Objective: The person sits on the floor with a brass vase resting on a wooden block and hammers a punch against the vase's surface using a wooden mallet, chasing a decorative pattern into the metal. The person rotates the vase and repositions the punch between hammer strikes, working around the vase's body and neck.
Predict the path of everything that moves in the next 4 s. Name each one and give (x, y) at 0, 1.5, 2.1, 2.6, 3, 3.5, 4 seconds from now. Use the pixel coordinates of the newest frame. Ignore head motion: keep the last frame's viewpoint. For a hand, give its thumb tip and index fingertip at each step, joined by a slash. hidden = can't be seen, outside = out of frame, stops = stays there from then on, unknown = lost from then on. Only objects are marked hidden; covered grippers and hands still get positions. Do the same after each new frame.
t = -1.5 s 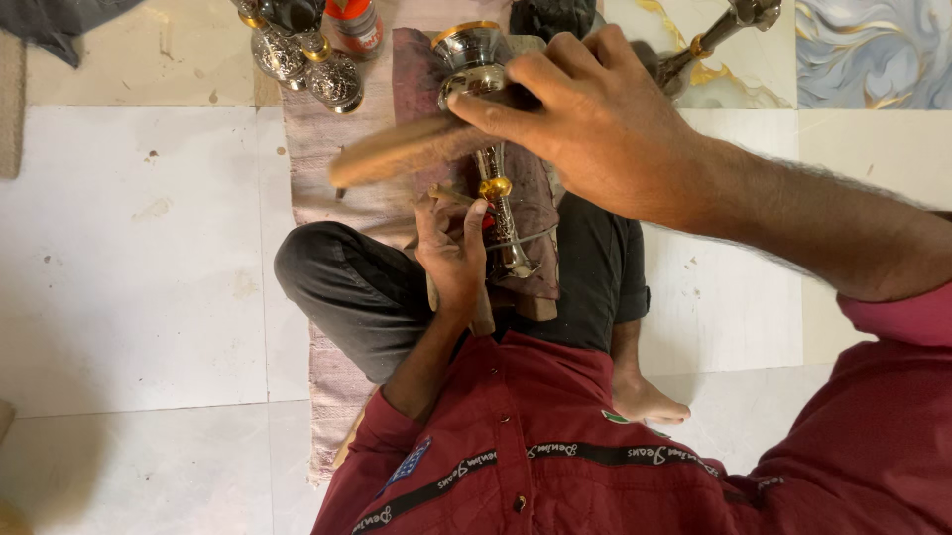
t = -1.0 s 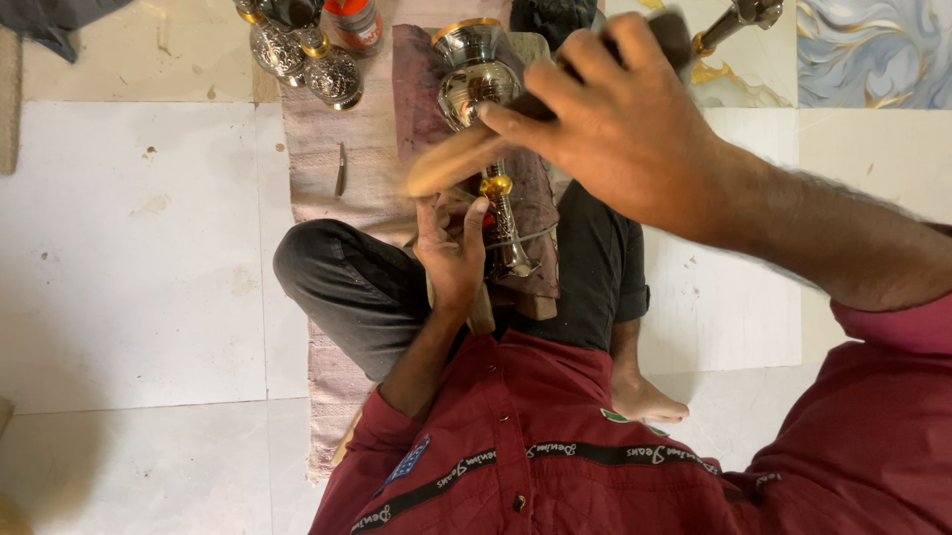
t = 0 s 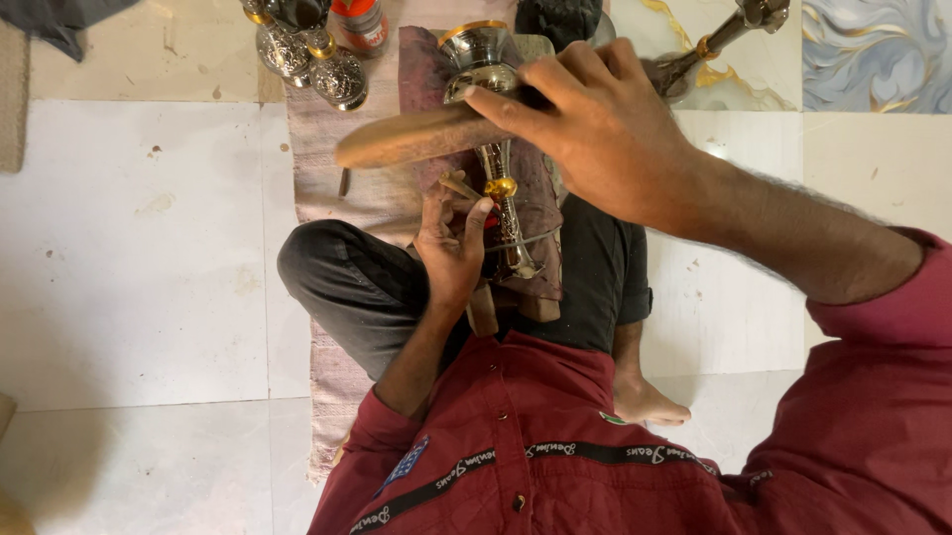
wooden mallet stick: (488, 117) (532, 131) (532, 102) (542, 82) (541, 91) (544, 99) (534, 121)
small metal punch: (461, 189) (498, 166) (509, 158) stops
left hand: (486, 203)/(458, 172) (507, 195)/(505, 153) (513, 194)/(509, 140) (514, 188)/(505, 135) (508, 190)/(506, 140) (514, 187)/(514, 132) (514, 187)/(516, 136)
right hand: (546, 121)/(484, 101) (558, 173)/(563, 126) (565, 149)/(575, 103) (550, 141)/(562, 129) (551, 133)/(557, 125) (554, 137)/(560, 119) (567, 148)/(569, 120)

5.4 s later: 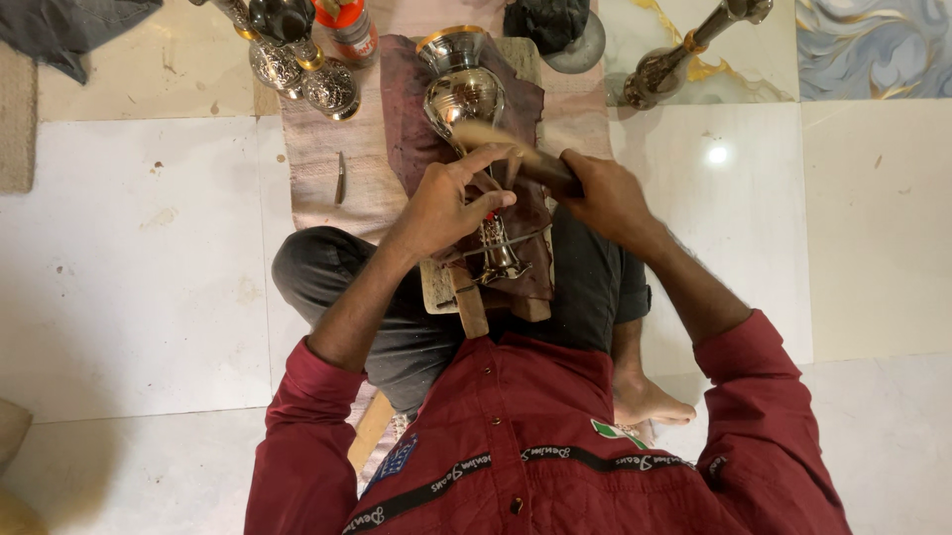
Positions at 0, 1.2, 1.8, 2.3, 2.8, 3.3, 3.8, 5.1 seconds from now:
wooden mallet stick: (524, 159) (615, 106) (621, 137) (648, 136) (592, 184) (595, 189) (546, 148) (591, 85)
small metal punch: (512, 171) (526, 172) (531, 178) (534, 182) (535, 188) (534, 186) (496, 162) (496, 153)
left hand: (509, 202)/(510, 148) (521, 205)/(532, 155) (518, 208)/(537, 157) (520, 209)/(542, 161) (524, 215)/(547, 169) (527, 209)/(551, 172) (499, 190)/(497, 149) (509, 182)/(505, 135)
right hand: (549, 193)/(562, 172) (572, 172)/(579, 163) (587, 177)/(596, 166) (593, 189)/(599, 185) (608, 211)/(615, 192) (598, 222)/(610, 206) (570, 197)/(575, 142) (615, 150)/(618, 84)

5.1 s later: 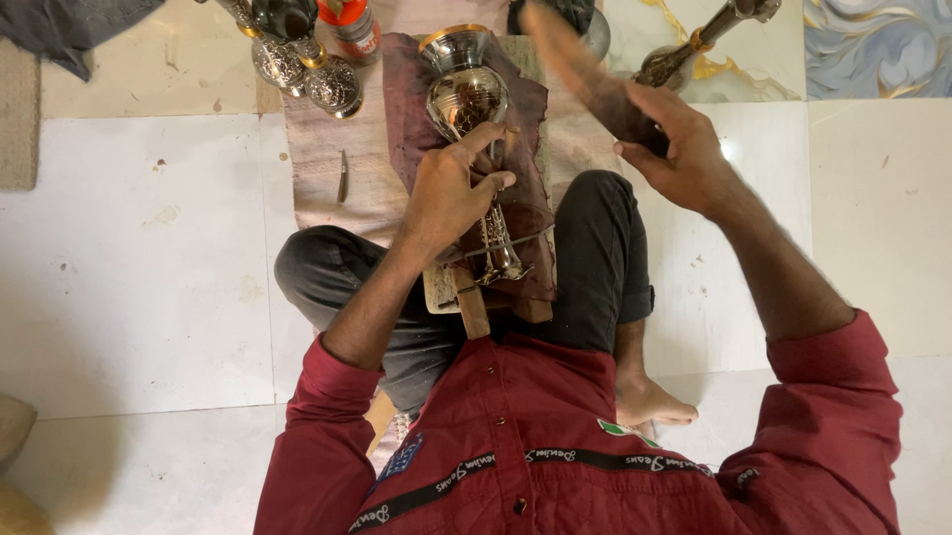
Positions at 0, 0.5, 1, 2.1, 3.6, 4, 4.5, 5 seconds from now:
wooden mallet stick: (595, 83) (589, 100) (575, 123) (571, 118) (581, 75) (565, 80) (561, 86) (577, 99)
small metal punch: (498, 152) (501, 152) (497, 153) (498, 154) (498, 152) (497, 152) (497, 154) (443, 157)
left hand: (511, 181)/(507, 134) (511, 180)/(507, 130) (511, 177)/(509, 129) (507, 180)/(504, 141) (502, 180)/(503, 141) (505, 181)/(502, 138) (502, 183)/(502, 140) (457, 166)/(441, 139)
right hand: (619, 149)/(622, 83) (627, 155)/(611, 96) (630, 151)/(602, 103) (636, 140)/(603, 100) (647, 125)/(626, 57) (634, 126)/(609, 61) (633, 121)/(605, 73) (613, 151)/(617, 90)

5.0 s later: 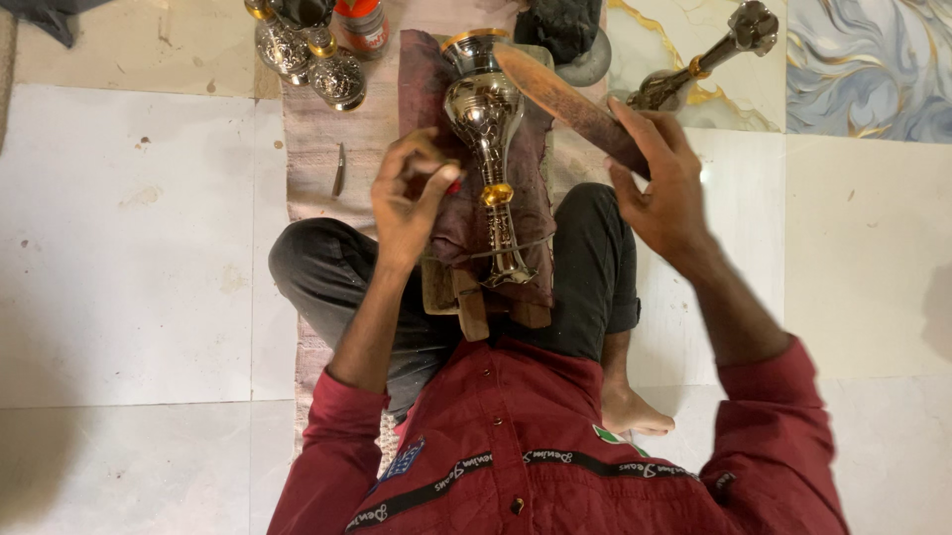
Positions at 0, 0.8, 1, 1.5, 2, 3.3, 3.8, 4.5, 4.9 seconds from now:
wooden mallet stick: (576, 113) (530, 215) (525, 211) (558, 177) (557, 147) (560, 84) (566, 84) (580, 82) (547, 127)
small metal punch: (439, 159) (478, 229) (473, 223) (449, 194) (482, 171) (504, 169) stops
engraved brass vase with gold bands: (491, 150) (486, 147) (482, 141) (480, 128) stops
left hand: (453, 169)/(439, 141) (487, 233)/(481, 227) (478, 229)/(472, 222) (458, 201)/(446, 191) (499, 206)/(495, 172) (502, 205)/(496, 158) (504, 204)/(497, 158) stops
right hand: (607, 166)/(615, 107) (517, 279)/(518, 236) (507, 271)/(509, 233) (537, 216)/(543, 213) (554, 199)/(571, 183) (546, 160)/(547, 156) (559, 164)/(558, 147) (563, 165)/(563, 156) (571, 167)/(577, 139)

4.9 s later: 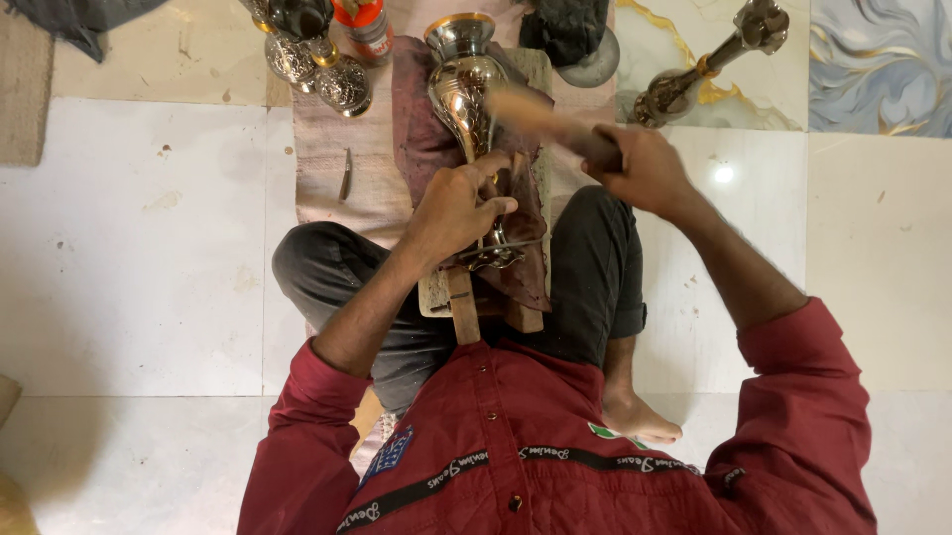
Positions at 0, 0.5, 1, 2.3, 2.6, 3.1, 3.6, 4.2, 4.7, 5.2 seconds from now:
wooden mallet stick: (559, 128) (578, 105) (591, 77) (557, 134) (560, 103) (562, 81) (553, 76) (539, 127) stops
left hand: (513, 206)/(512, 165) (518, 206)/(519, 159) (515, 203)/(516, 161) (521, 202)/(523, 159) (521, 202)/(524, 156) (522, 202)/(526, 156) (521, 201)/(526, 154) (525, 195)/(529, 151) (522, 198)/(525, 155) (521, 196)/(518, 150)
right hand: (583, 168)/(589, 139) (584, 163)/(587, 147) (585, 160)/(591, 150) (607, 152)/(605, 126) (588, 143)/(596, 109) (592, 141)/(596, 114) (585, 138)/(588, 104) (614, 133)/(599, 104) (604, 131)/(598, 110) (617, 143)/(608, 122)

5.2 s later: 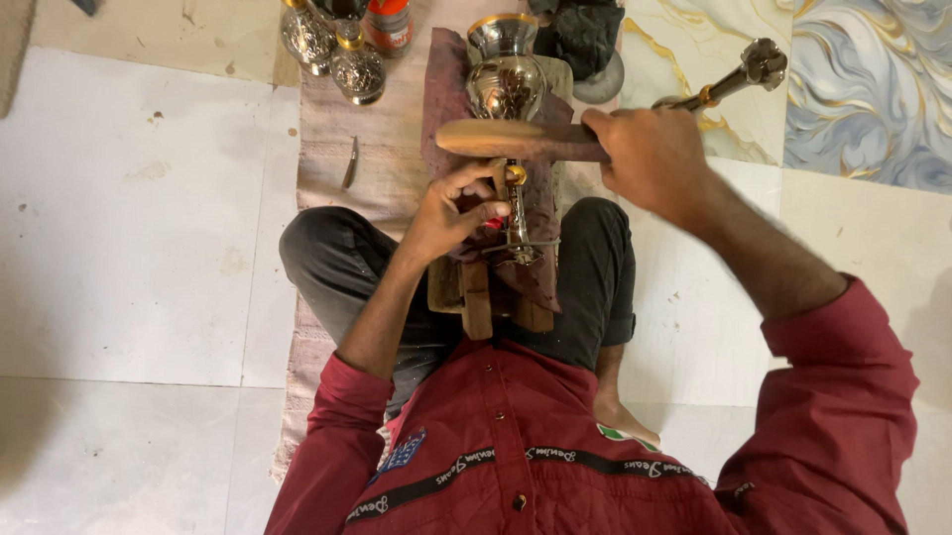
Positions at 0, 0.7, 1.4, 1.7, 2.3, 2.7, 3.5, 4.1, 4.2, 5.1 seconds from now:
wooden mallet stick: (535, 141) (544, 10) (516, 8) (524, 20) (535, 123) (516, 114) (548, 70) (540, 82) (552, 70) (550, 89)
small metal punch: (500, 178) (443, 177) (436, 180) (460, 168) (493, 159) (494, 157) (502, 155) stops
left hand: (519, 203)/(519, 158) (475, 167)/(440, 143) (472, 174)/(441, 157) (491, 177)/(477, 153) (509, 183)/(497, 133) (510, 181)/(497, 131) (514, 181)/(508, 130) (517, 180)/(511, 125) (518, 183)/(515, 129) (519, 182)/(526, 128)
right hand: (610, 161)/(602, 141) outside outside (478, 13)/outside (590, 129)/(583, 105) (548, 126)/(541, 86) (554, 126)/(558, 108) (550, 126)/(550, 103) (556, 132)/(554, 109) (569, 138)/(569, 111)

